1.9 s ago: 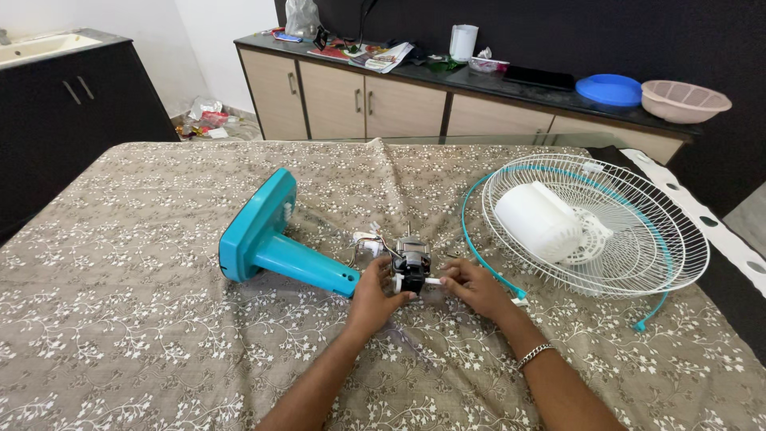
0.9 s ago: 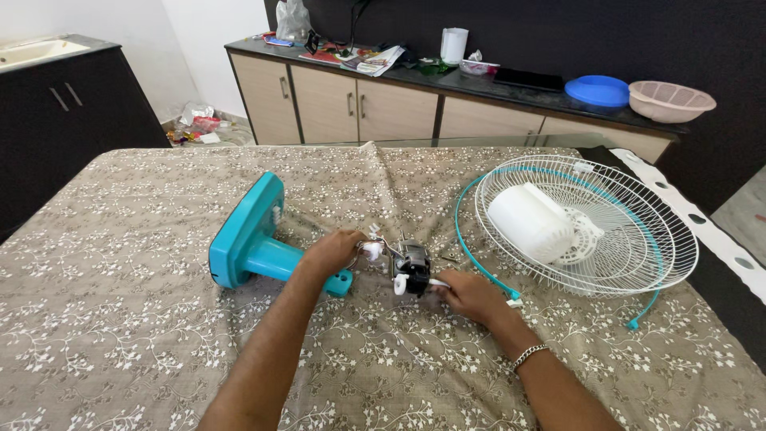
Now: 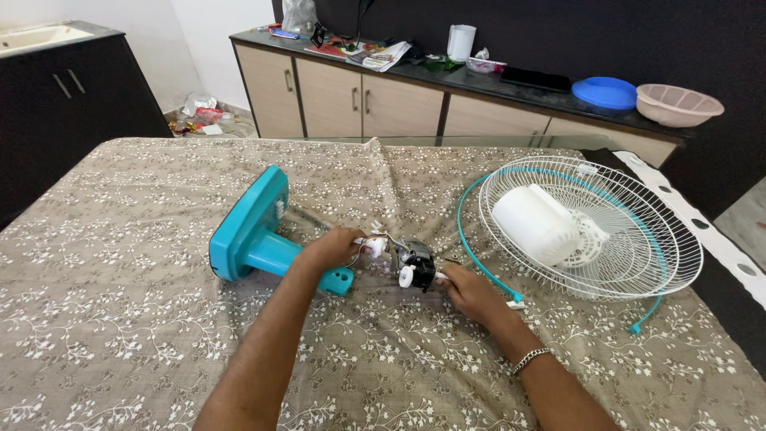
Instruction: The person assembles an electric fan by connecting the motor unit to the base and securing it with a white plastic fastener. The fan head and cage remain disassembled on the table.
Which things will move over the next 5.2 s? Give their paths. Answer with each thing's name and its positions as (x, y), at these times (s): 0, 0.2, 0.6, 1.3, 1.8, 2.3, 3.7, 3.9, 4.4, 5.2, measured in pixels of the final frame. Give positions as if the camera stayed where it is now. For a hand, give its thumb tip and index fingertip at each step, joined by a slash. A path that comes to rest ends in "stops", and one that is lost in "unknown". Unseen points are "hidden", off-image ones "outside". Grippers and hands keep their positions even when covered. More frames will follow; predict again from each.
fan motor unit with wires and white bracket: (414, 263) (415, 263) (409, 277) (405, 276) (403, 275) (406, 269) (416, 260) stops
right hand: (441, 281)/(444, 277) (442, 260)/(445, 245) (405, 249)/(406, 243) (409, 240)/(408, 238) (405, 241)/(406, 234) (411, 235)/(406, 238) (425, 225)/(412, 238) stops

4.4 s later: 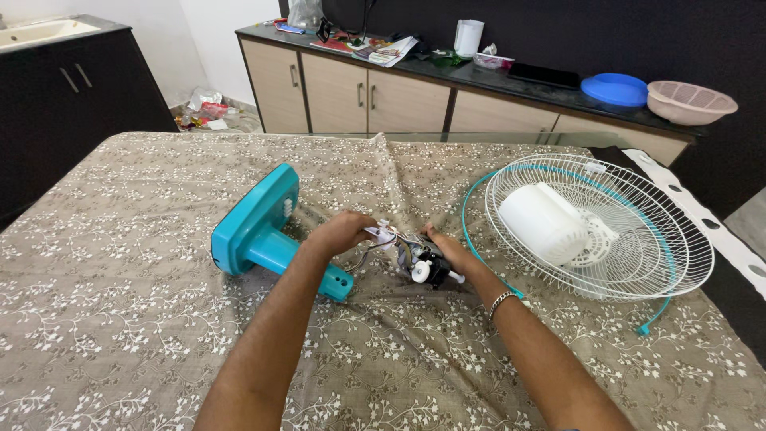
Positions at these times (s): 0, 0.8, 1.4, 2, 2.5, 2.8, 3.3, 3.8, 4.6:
fan motor unit with wires and white bracket: (420, 260) (418, 258) (411, 266) (411, 274) (409, 274) stops
left hand: (372, 239)/(377, 228) (379, 240)/(376, 230) (373, 238)/(365, 247) (376, 264)/(356, 261) (373, 269)/(367, 249) (375, 265)/(370, 234) (374, 268)/(375, 227) (366, 256)/(368, 231) (371, 274)/(372, 250)
right hand: (430, 224)/(416, 235) (429, 225)/(418, 235) (416, 230)/(409, 235) (405, 239)/(397, 244) (396, 242)/(392, 246) (399, 240)/(395, 244) (397, 241)/(394, 244) (398, 240)/(395, 239) (403, 236)/(400, 240)

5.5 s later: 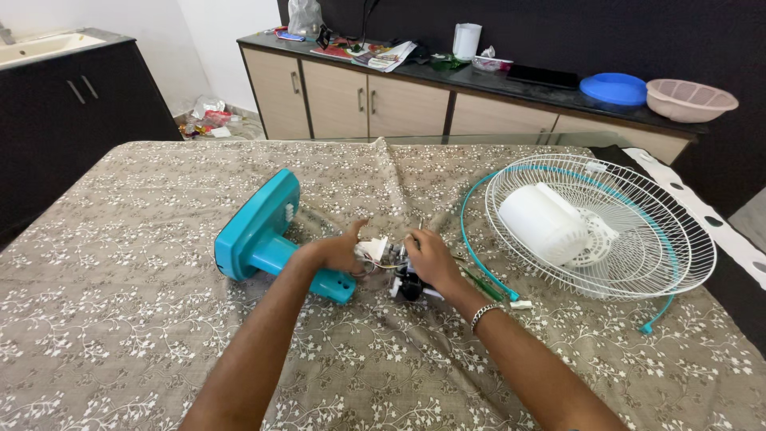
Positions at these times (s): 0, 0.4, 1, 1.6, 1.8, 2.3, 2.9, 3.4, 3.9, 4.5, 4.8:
fan motor unit with wires and white bracket: (406, 273) (408, 275) (405, 282) (407, 284) (406, 284) (414, 281) (422, 276) (420, 275) (419, 279) (415, 271) (416, 273)
teal fan base: (268, 243) (268, 243) (268, 243) (269, 248) (269, 248) (263, 253) (265, 263) (268, 264) (269, 261) (256, 272) (257, 267)
left hand: (358, 273)/(361, 222) (360, 291)/(354, 249) (352, 252)/(341, 240) (303, 274)/(263, 273) (314, 276)/(303, 275) (321, 261)/(306, 259) (336, 265)/(331, 260) (349, 267)/(346, 250) (347, 272)/(332, 253) (339, 265)/(331, 244) (336, 260)/(335, 245)
right hand: (407, 237)/(409, 232) (407, 245)/(419, 246) (389, 253)/(395, 247) (366, 274)/(389, 247) (369, 278)/(389, 263) (384, 277)/(400, 261) (396, 277)/(409, 258) (388, 262)/(405, 229) (367, 248)/(361, 239) (379, 248)/(369, 235) (373, 249)/(375, 241)

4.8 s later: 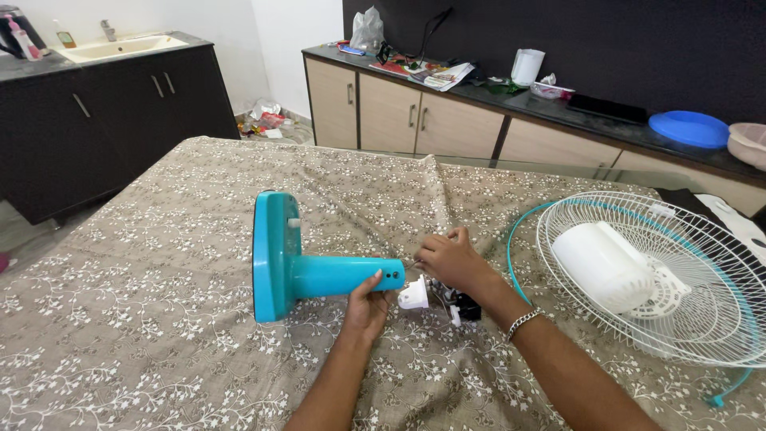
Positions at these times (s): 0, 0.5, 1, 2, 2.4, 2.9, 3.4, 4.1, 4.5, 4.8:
white plastic fastener: (571, 352) (571, 352) (571, 352) (571, 352) (571, 352) (571, 352) (568, 351) (436, 280) (415, 268) (417, 266)
left hand: (379, 273)/(379, 257) (382, 276)/(383, 262) (386, 279)/(385, 261) (389, 279)/(387, 265) (393, 280)/(394, 269) (395, 283)/(395, 267) (395, 283)/(395, 269) (394, 279)/(397, 267) stops
right hand: (417, 268)/(420, 260) (410, 273)/(399, 252) (413, 263)/(406, 257) (426, 305)/(430, 262) (462, 262)/(464, 258) (546, 315)/(544, 307) (572, 360)/(567, 339) (438, 290)/(428, 273) (414, 281)/(412, 263) (417, 282)/(419, 266)

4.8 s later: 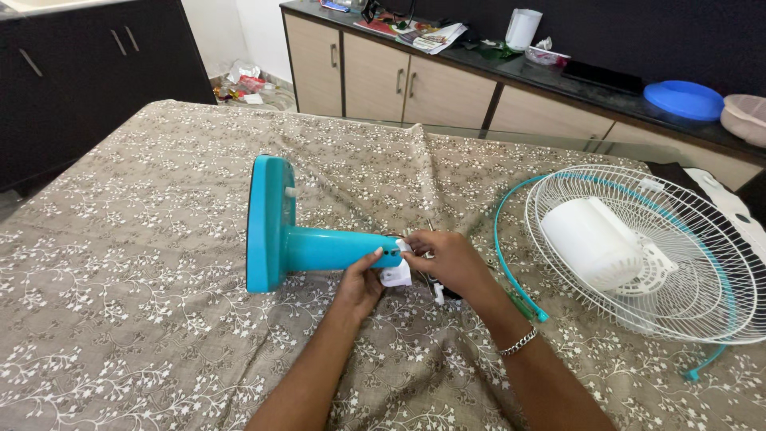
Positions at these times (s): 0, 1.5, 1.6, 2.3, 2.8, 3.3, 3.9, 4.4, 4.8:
fan motor unit with wires and white bracket: (442, 283) (436, 259) (438, 259) (440, 259) (440, 259) (440, 260) (441, 260) (437, 273) (441, 270)
white plastic fastener: (403, 245) (385, 252) stops
left hand: (377, 251)/(383, 245) (368, 244)/(382, 243) (368, 242)/(383, 243) (363, 241)/(384, 241) (363, 241)/(385, 242) (366, 241)/(388, 244) (365, 242)/(385, 241) (377, 252)/(383, 243) (372, 248)/(384, 245)
right hand: (404, 259)/(406, 242) (381, 276)/(392, 244) (382, 287)/(398, 269) (379, 288)/(404, 262) (382, 274)/(415, 266) (373, 278)/(398, 233) (382, 273)/(398, 261) (391, 263)/(403, 223) (415, 256)/(433, 224)

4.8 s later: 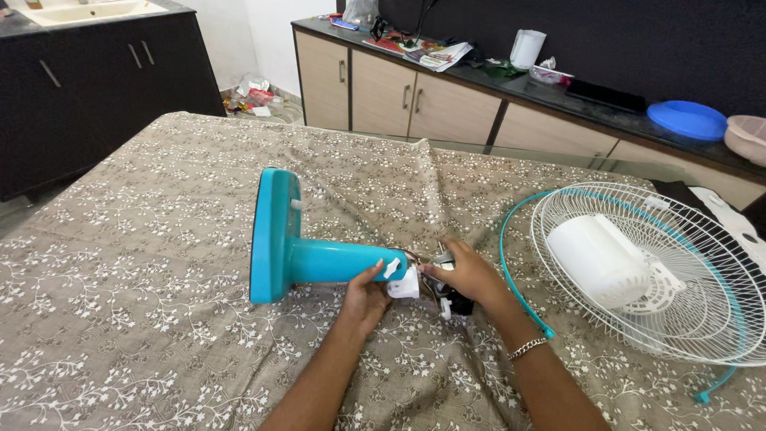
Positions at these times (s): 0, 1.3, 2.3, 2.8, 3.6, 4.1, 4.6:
left hand: (379, 261)/(391, 258) (373, 268)/(380, 262) (371, 271)/(375, 264) (372, 269)/(377, 263) (366, 258)/(376, 251) (368, 261)/(366, 256) (364, 257)/(366, 254)
right hand: (422, 270)/(440, 239) (437, 275)/(458, 261) (382, 284)/(383, 262) (378, 270)/(391, 256) (385, 268)/(378, 256) (377, 275)/(384, 255) (377, 270)/(384, 257)

